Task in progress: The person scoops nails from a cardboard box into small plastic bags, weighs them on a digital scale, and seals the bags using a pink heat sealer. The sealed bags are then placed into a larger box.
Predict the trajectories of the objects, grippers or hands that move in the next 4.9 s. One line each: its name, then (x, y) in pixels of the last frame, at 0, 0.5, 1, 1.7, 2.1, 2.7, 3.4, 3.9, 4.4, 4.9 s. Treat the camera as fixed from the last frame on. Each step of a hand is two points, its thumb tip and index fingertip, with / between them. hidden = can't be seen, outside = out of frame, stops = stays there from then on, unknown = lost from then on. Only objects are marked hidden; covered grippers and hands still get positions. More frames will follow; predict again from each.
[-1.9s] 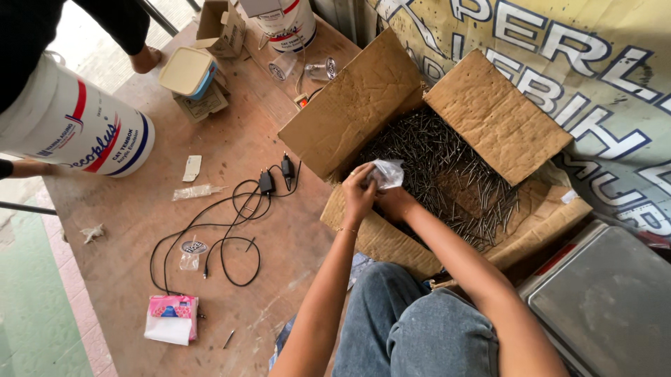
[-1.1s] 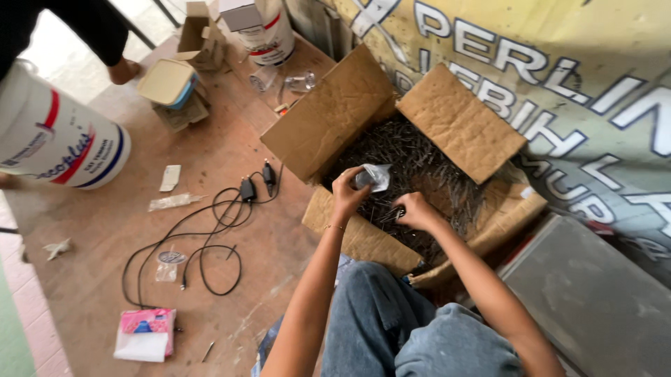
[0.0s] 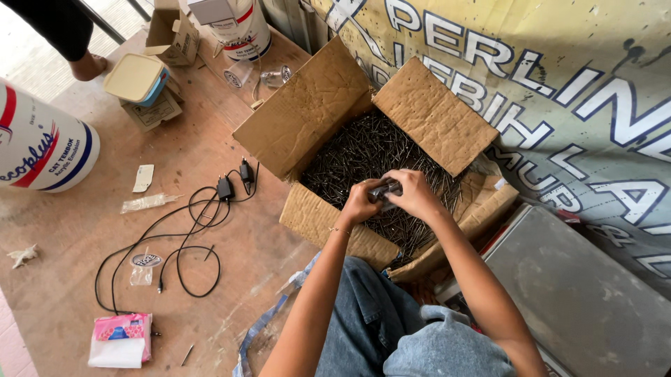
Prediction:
small clear plastic bag: (384, 195) (385, 191) (345, 168) (336, 174) (337, 175) (355, 180) (391, 202) stops
left hand: (387, 205)/(393, 183) (381, 199)/(391, 179) (343, 175)/(339, 154) (334, 178)/(328, 155) (335, 177)/(331, 153) (354, 186)/(355, 163) (391, 208)/(398, 185) (392, 207)/(398, 185) (390, 206)/(399, 186) (386, 210)/(408, 188)
right hand: (391, 201)/(385, 186) (393, 196)/(392, 177) (359, 212)/(359, 190) (342, 218)/(336, 201) (340, 221)/(328, 202) (392, 206)/(390, 196) (404, 208)/(402, 197) (402, 206)/(395, 199) (398, 206)/(402, 203) (408, 199)/(411, 200)

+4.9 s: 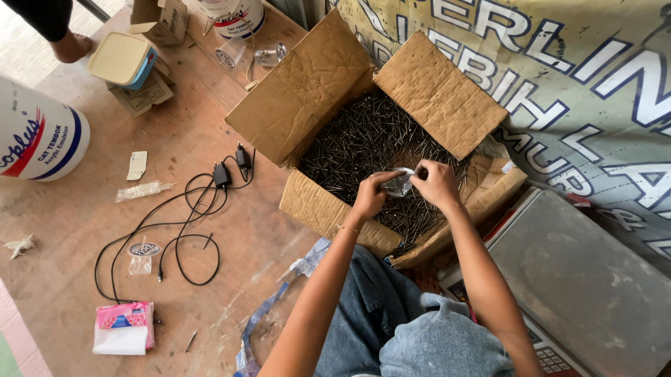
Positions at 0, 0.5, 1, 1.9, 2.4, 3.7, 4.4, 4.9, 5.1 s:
small clear plastic bag: (398, 183) (398, 181) (400, 181) (335, 150) (339, 153) (368, 160) (380, 180) (375, 174) (370, 173)
bunch of nails: hidden hidden hidden hidden hidden (399, 193) (382, 169) hidden hidden
left hand: (388, 192)/(411, 168) (386, 181)/(390, 180) (395, 188)/(398, 185) (335, 148)/(331, 133) (339, 156)/(338, 144) (362, 169)/(365, 150) (382, 189)/(387, 169) (372, 179)/(373, 158) (367, 174)/(366, 155)
right hand: (411, 180)/(413, 181) (412, 181)/(416, 183) (409, 183)/(414, 172) (320, 190)/(335, 170) (330, 188)/(333, 181) (399, 211)/(394, 200) (393, 187)/(385, 177) (383, 200)/(388, 180) (370, 218)/(378, 182)

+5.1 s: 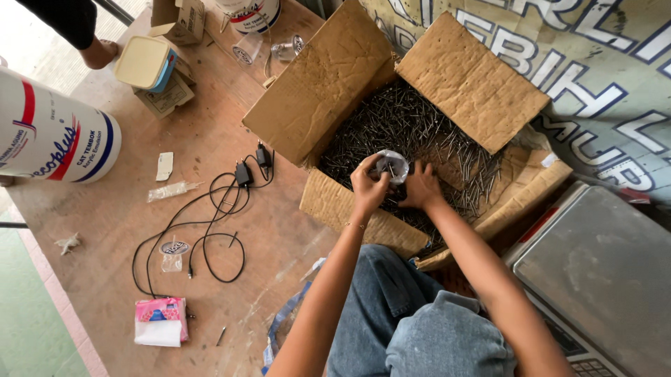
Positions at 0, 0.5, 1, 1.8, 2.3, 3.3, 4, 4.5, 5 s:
small clear plastic bag: (391, 169) (396, 171) (399, 173) (400, 174) (402, 176) (400, 174) (406, 190) hidden hidden
left hand: (388, 170)/(387, 149) (394, 173)/(398, 149) (396, 175)/(404, 155) (399, 178)/(403, 158) (403, 178)/(408, 158) (405, 177)/(410, 156) (410, 186)/(410, 168) (390, 197)/(383, 186) (403, 206)/(394, 194)
right hand: (392, 214)/(400, 176) (400, 207)/(401, 184) (436, 180)/(431, 171) (421, 230)/(411, 190) (437, 229)/(415, 203) (404, 175)/(400, 165) (368, 166)/(360, 151) (356, 182)/(324, 170) (341, 168)/(322, 177)

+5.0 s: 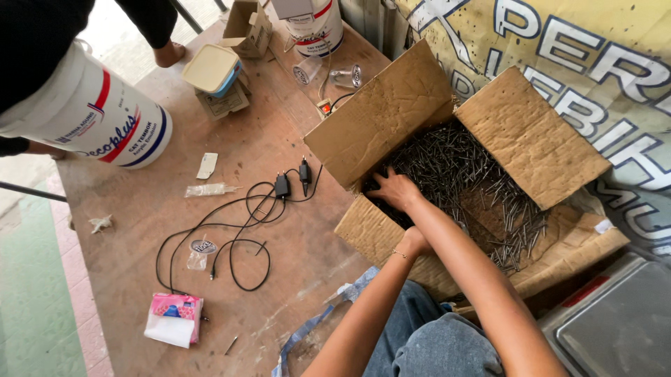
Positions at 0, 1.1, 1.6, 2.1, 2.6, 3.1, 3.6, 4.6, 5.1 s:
bunch of nails: hidden (453, 179) (455, 206) (448, 200) hidden hidden hidden hidden hidden
left hand: (444, 242)/(436, 229) (449, 223)/(455, 205) (449, 219)/(455, 193) (446, 217)/(451, 197) (449, 217)/(455, 197) (448, 221)/(458, 203) (446, 215)/(453, 196) (442, 213)/(453, 196) (447, 212)/(457, 194)
right hand: (386, 194)/(365, 199) (457, 202)/(457, 180) (460, 230)/(459, 211) (446, 212)/(443, 204) (445, 224)/(451, 207) (469, 206)/(468, 201) (457, 208)/(466, 195) (453, 190)/(454, 181) (448, 252)/(454, 223)

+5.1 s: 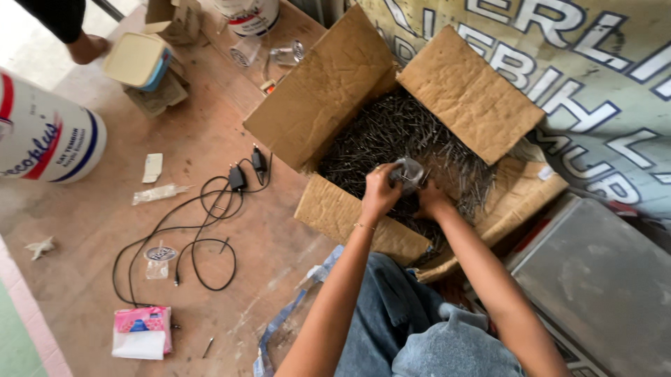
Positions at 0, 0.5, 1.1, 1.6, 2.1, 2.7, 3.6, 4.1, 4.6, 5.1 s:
bunch of nails: hidden hidden hidden hidden hidden hidden (434, 164) (410, 169) hidden hidden
left hand: (402, 183)/(409, 163) (396, 179)/(400, 169) (396, 181)/(398, 165) (396, 180)/(395, 164) (394, 184)/(394, 168) (396, 188)/(399, 173) (396, 190)/(398, 174) (397, 188)/(399, 169) stops
right hand: (411, 222)/(413, 193) (426, 211)/(433, 195) (398, 174)/(396, 165) (406, 181)/(407, 171) (405, 159)/(407, 127) (425, 134)/(408, 113) (429, 176)/(428, 156) (407, 184)/(401, 164) (416, 172)/(409, 159) (408, 228)/(408, 193)

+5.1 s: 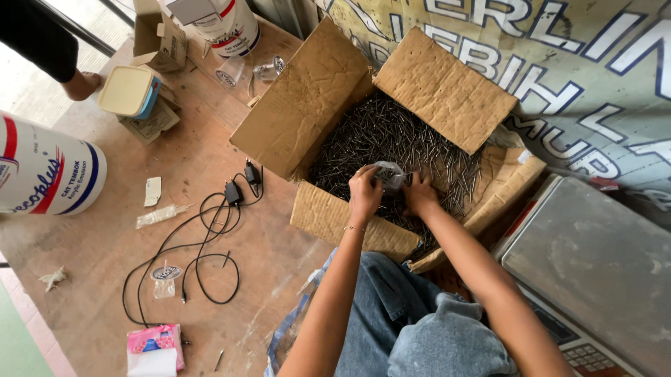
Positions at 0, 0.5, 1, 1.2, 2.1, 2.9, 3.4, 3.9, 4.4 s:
bunch of nails: hidden (418, 195) (383, 170) hidden hidden hidden hidden hidden hidden
right hand: (403, 223)/(400, 189) (416, 212)/(415, 203) (392, 176)/(385, 170) (389, 177)/(379, 165) (408, 208)/(410, 197) (412, 224)/(413, 215) (392, 168)/(389, 161) (394, 155)/(393, 147) (396, 178)/(397, 184)

